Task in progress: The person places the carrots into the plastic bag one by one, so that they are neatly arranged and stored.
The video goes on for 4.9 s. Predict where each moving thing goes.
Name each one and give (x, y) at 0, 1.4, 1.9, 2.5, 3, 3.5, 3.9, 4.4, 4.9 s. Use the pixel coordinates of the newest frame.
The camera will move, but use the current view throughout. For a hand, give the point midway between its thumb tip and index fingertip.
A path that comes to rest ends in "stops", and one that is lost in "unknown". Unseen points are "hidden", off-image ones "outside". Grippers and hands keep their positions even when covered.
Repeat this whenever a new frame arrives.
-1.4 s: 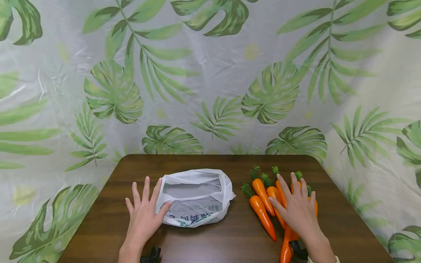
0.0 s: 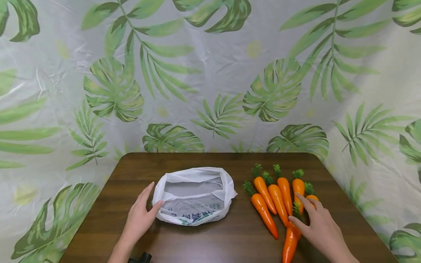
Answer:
orange carrot with green top: (291, 240) (295, 236) (292, 228) (278, 213) (264, 201) (244, 192) (221, 186) (203, 184) (195, 199)
left hand: (162, 190) (164, 194) (163, 196) (163, 199) (162, 201) stops
right hand: (293, 204) (296, 220) (292, 212) (278, 197) (265, 186) (245, 180) (222, 175) (202, 175) (194, 196)

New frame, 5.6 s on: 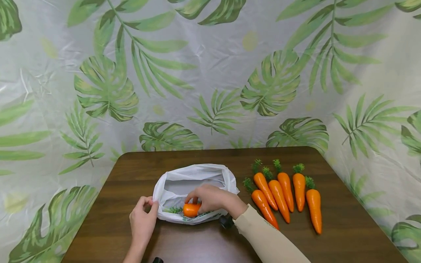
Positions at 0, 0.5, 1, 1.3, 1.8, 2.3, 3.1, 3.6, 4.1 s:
left hand: (158, 202) (159, 202) (160, 200) (160, 198) (160, 194) (162, 194) stops
right hand: (194, 207) (193, 208) (199, 195) (208, 188) (231, 185) (249, 188) (255, 197) stops

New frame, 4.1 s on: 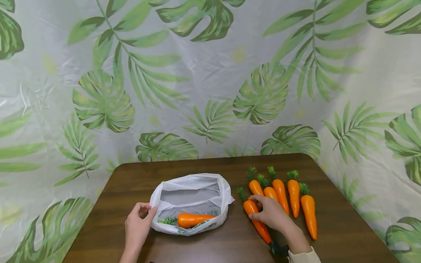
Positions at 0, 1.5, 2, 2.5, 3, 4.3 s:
orange carrot with green top: (256, 218) (253, 215) (252, 209) (249, 202) (243, 197) (208, 191)
right hand: (251, 206) (249, 204) (247, 197) (245, 191) (238, 186) (203, 182)

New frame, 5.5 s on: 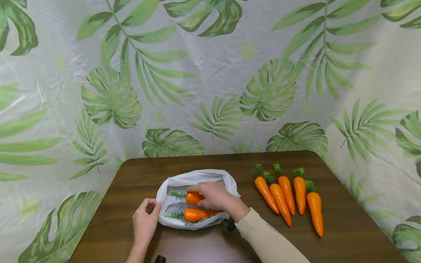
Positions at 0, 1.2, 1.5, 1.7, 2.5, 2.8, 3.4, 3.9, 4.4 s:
right hand: (195, 197) (195, 198) (198, 191) (203, 186) (230, 175) (240, 175) (258, 176) (260, 180) (253, 184)

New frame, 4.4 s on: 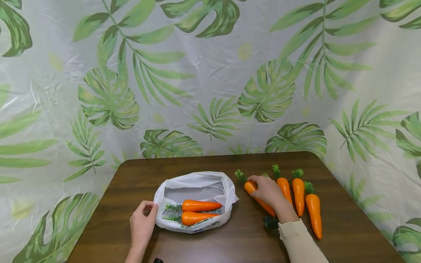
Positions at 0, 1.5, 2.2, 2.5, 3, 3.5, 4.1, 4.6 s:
orange carrot with green top: (257, 196) (250, 193) (239, 186) (231, 182) (217, 182) (204, 181) (195, 189) (192, 194)
right hand: (251, 186) (244, 182) (232, 178) (225, 177) (212, 179) (200, 179) (191, 186) (189, 192)

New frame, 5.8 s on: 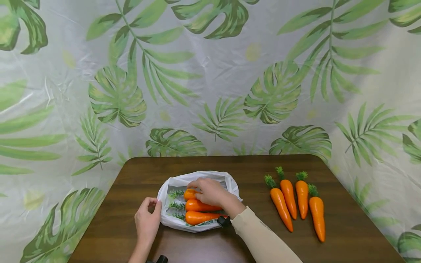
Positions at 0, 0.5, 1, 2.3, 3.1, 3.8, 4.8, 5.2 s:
orange carrot with green top: (280, 206) (280, 206) (280, 206) (280, 206) (280, 205) (276, 208) (271, 205) (269, 201)
right hand: (195, 190) (204, 183) (219, 180) (263, 185) (271, 190) (269, 196) (267, 192) (265, 188)

